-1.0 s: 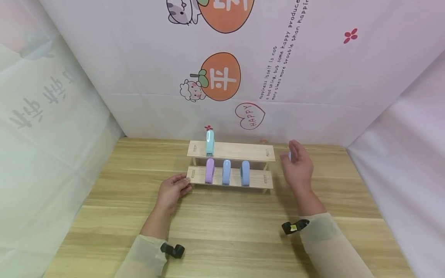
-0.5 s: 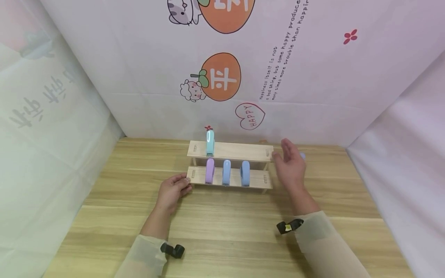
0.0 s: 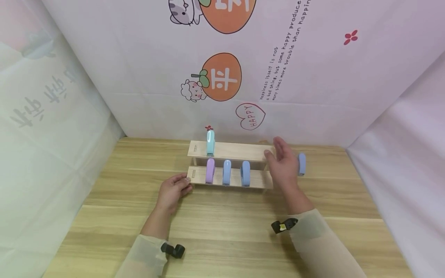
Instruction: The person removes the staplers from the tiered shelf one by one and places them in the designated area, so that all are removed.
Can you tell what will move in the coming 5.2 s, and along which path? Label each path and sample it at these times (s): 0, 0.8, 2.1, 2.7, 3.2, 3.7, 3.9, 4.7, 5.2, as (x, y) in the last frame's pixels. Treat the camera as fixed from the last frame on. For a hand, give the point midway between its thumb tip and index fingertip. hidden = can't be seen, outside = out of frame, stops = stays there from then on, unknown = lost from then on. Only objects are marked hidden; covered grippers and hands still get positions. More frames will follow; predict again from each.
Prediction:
right hand: (276, 144) (263, 145) (242, 147) (234, 148) (227, 147) (223, 146) (222, 146) (216, 142) (214, 141)

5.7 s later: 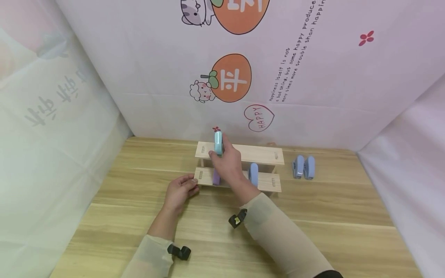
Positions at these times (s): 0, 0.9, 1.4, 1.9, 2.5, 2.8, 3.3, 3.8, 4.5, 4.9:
mint green stapler: (218, 143) (217, 143) (218, 143) (222, 142) (228, 141) (232, 141) (237, 140) (244, 140) (251, 140) (255, 140)
right hand: (221, 142) (222, 142) (223, 142) (227, 141) (233, 140) (237, 139) (243, 139) (250, 138) (256, 138) (261, 138)

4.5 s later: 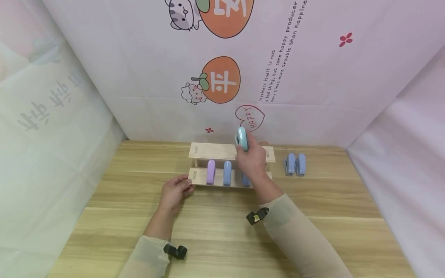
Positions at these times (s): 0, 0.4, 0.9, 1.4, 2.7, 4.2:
mint green stapler: (242, 139) (246, 139) (250, 141) (256, 142) (272, 144) (289, 150)
right hand: (247, 137) (251, 137) (256, 138) (261, 140) (279, 143) (296, 149)

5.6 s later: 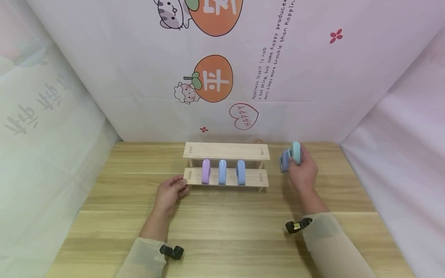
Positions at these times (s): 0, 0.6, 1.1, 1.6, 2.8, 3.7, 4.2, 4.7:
mint green stapler: (296, 153) (305, 154) (309, 155) (309, 157) stops
right hand: (302, 151) (311, 153) (315, 155) (316, 156) (314, 160) (316, 160) (317, 161) (318, 164)

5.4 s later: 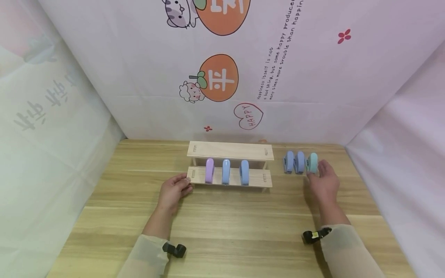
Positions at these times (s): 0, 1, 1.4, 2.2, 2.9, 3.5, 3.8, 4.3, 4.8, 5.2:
right hand: (322, 166) (310, 169) (306, 168) (297, 168) (290, 168) (281, 170) (273, 173) (265, 173) (256, 174) (252, 172)

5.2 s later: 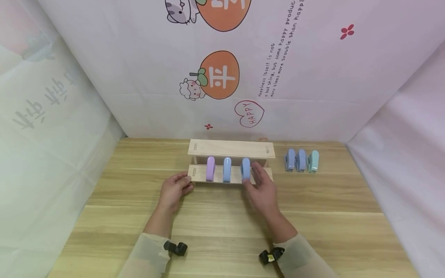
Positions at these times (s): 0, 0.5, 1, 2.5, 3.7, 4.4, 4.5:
blue stapler: (245, 170) (246, 170) (245, 170) (251, 171) (266, 174) (276, 176) (277, 177)
right hand: (254, 170) (250, 168) (249, 168) (256, 170) (271, 173) (281, 175) (282, 175)

